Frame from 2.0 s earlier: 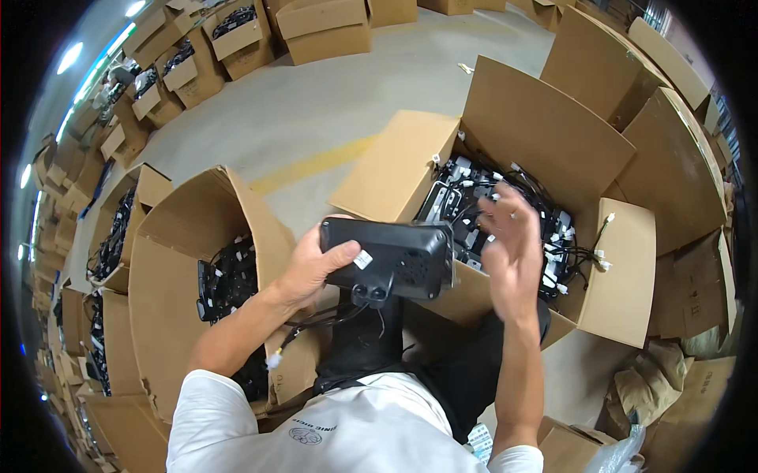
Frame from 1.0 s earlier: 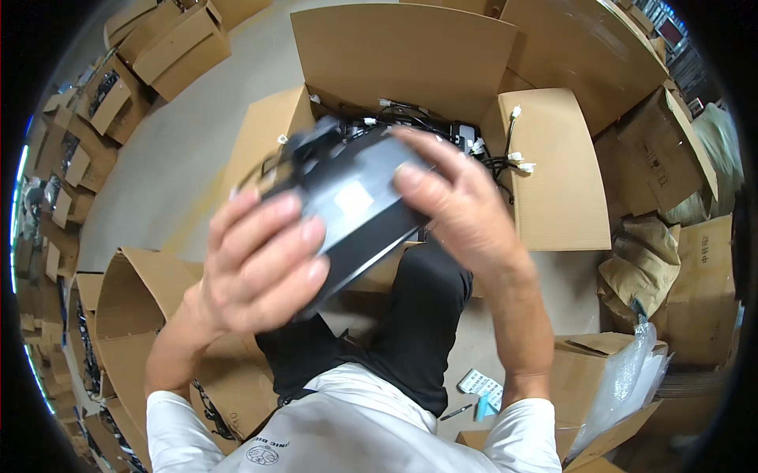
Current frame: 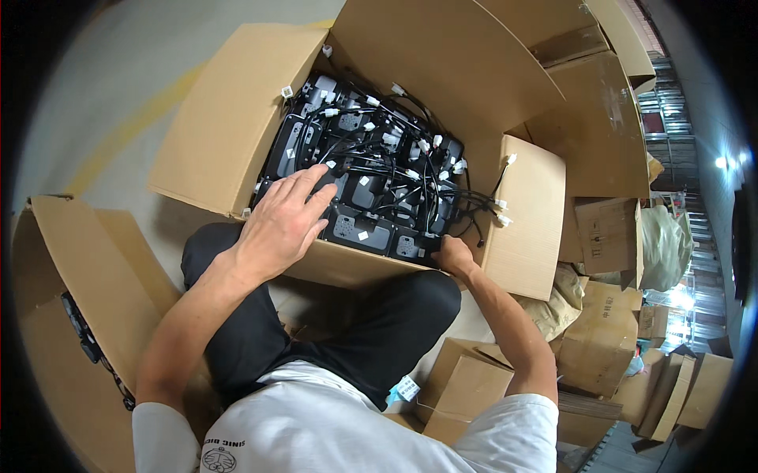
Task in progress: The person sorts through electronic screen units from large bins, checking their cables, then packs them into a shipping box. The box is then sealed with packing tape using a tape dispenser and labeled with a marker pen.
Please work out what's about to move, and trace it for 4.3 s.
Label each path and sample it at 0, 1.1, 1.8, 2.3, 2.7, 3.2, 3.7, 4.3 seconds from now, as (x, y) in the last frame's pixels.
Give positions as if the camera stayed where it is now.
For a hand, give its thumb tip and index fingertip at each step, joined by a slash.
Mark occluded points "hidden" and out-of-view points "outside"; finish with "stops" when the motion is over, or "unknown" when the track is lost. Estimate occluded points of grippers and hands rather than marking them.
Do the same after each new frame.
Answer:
right hand: (432, 256)/(444, 249) (422, 178)/(442, 170) (473, 246)/(473, 244) (474, 242)/(471, 241) (479, 232)/(483, 233) (471, 237)/(466, 239) (482, 237)/(474, 238) (450, 243)/(446, 249)

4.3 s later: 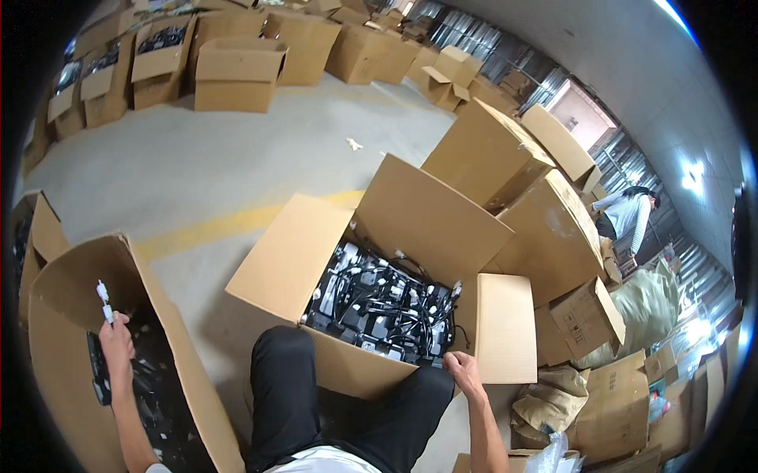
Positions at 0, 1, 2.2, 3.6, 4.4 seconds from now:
black screen unit pair with cables: hidden (472, 345) (378, 371) (477, 285) (450, 292)
left hand: (114, 312)/(123, 323) (473, 244)/(466, 223) (385, 347)/(391, 334) (454, 281)/(448, 277) (448, 285)/(425, 283)
right hand: (448, 354)/(446, 361) (510, 303)/(477, 322) (379, 352)/(378, 318) (445, 346)/(450, 335) (430, 360)/(429, 344)

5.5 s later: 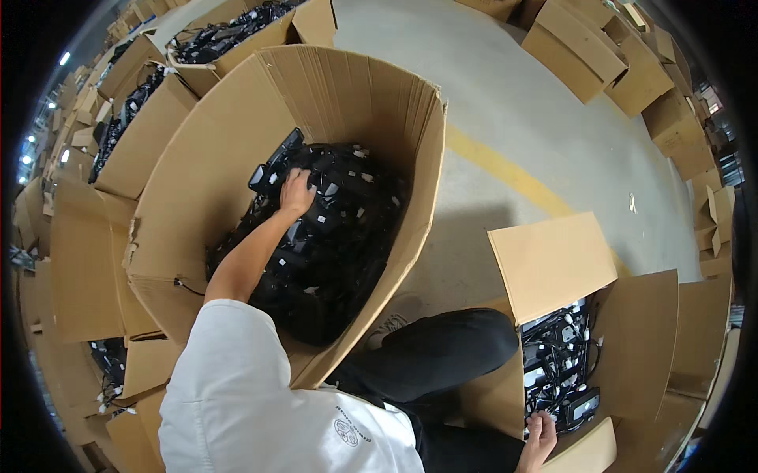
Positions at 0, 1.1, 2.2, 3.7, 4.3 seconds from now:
black screen unit pair with cables: hidden hidden (541, 381) (533, 428) (575, 440)
left hand: (314, 191)/(308, 176) (271, 140)/(271, 136) (344, 173)/(345, 171) (551, 432)/(566, 389) (558, 453)/(563, 428)
right hand: (540, 417)/(540, 410) (524, 399)/(524, 396) (555, 410)/(555, 396) (537, 436)/(533, 419) (574, 465)/(583, 450)

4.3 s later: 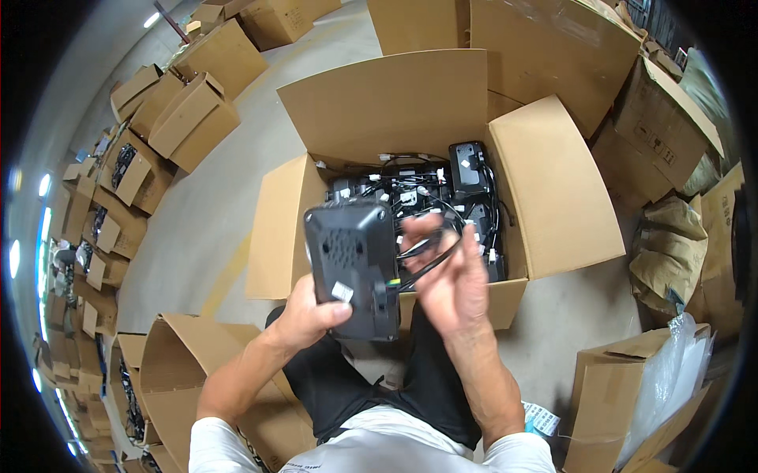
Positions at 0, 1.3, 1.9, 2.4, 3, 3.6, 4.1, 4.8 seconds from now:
black screen unit pair with cables: (353, 270) (439, 175) stops
black screen unit pair with cables: hidden hidden hidden hidden hidden (124, 397) (235, 370) (309, 262)
left hand: (350, 305)/(363, 272) (444, 175)/(439, 194) (160, 337)/(168, 338) (252, 374)/(229, 367) (237, 376)/(238, 377) (120, 355)/(132, 360) (200, 277)/(217, 223) (287, 234)/(311, 216)
right hand: (468, 226)/(434, 218) (462, 249)/(457, 245) (493, 229)/(489, 227) (503, 223)/(501, 222) (502, 221)/(499, 225) (299, 283)/(287, 253) (237, 279)/(263, 304) (427, 179)/(397, 213)

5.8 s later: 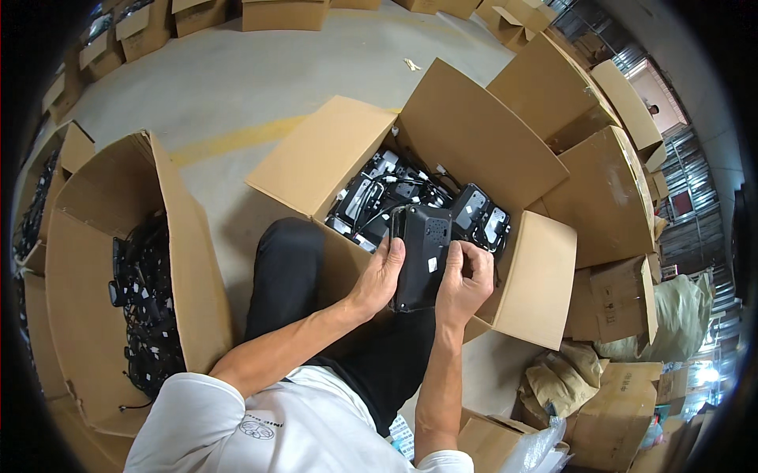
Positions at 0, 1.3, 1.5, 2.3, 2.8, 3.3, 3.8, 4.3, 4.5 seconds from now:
black screen unit pair with cables: (419, 257) (434, 187) (430, 191) (444, 189) stops
black screen unit pair with cables: hidden hidden hidden hidden hidden (177, 273) (109, 236) (185, 224) (223, 199)
left hand: (399, 240)/(410, 234) (444, 183)/(436, 179) (441, 185)/(430, 183) (296, 101)/(298, 93) (166, 275)/(161, 279) (188, 273)/(176, 268) (88, 235)/(89, 220) (113, 220)/(134, 170) (177, 137)/(205, 126)
right hand: (458, 244)/(460, 246) (458, 225)/(481, 200) (452, 237)/(475, 202) (452, 228)/(461, 195) (436, 264)/(436, 241) (433, 264)/(433, 256) (404, 253)/(406, 244) (202, 202)/(206, 188) (271, 218)/(282, 192)

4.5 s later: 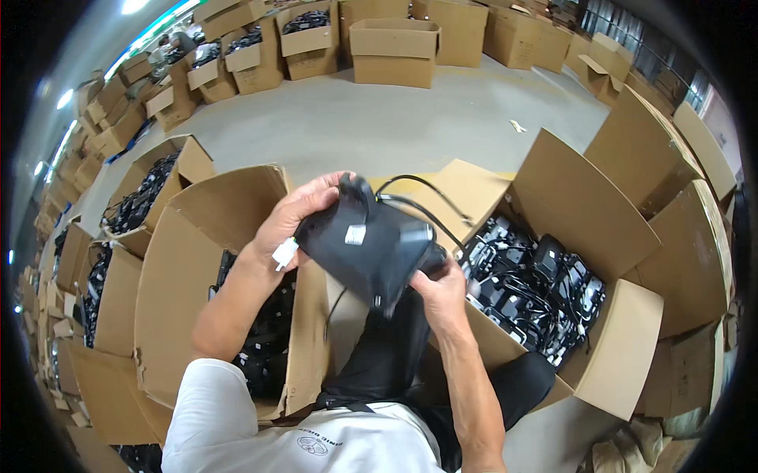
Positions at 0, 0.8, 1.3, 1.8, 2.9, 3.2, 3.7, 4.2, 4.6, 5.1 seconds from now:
black screen unit pair with cables: (365, 246) (463, 287) (465, 261) (475, 253) (511, 268) (513, 245) (519, 240) stops
left hand: (333, 186)/(354, 181) (384, 231)/(407, 268) (422, 272)/(428, 245) (450, 266)/(453, 253) (492, 277)/(495, 261) (507, 237)/(506, 230) (510, 233)/(499, 230) (513, 238)/(504, 229) (347, 190)/(348, 186) (241, 290)/(243, 295)
right hand: (404, 269)/(414, 248) (491, 320)/(490, 307) (499, 297)/(513, 279) (524, 282)/(521, 275) (504, 328)/(586, 282) (528, 307)/(527, 291) (527, 265)/(533, 245) (522, 264)/(529, 243) (544, 278)/(555, 251) (553, 288)/(559, 251)

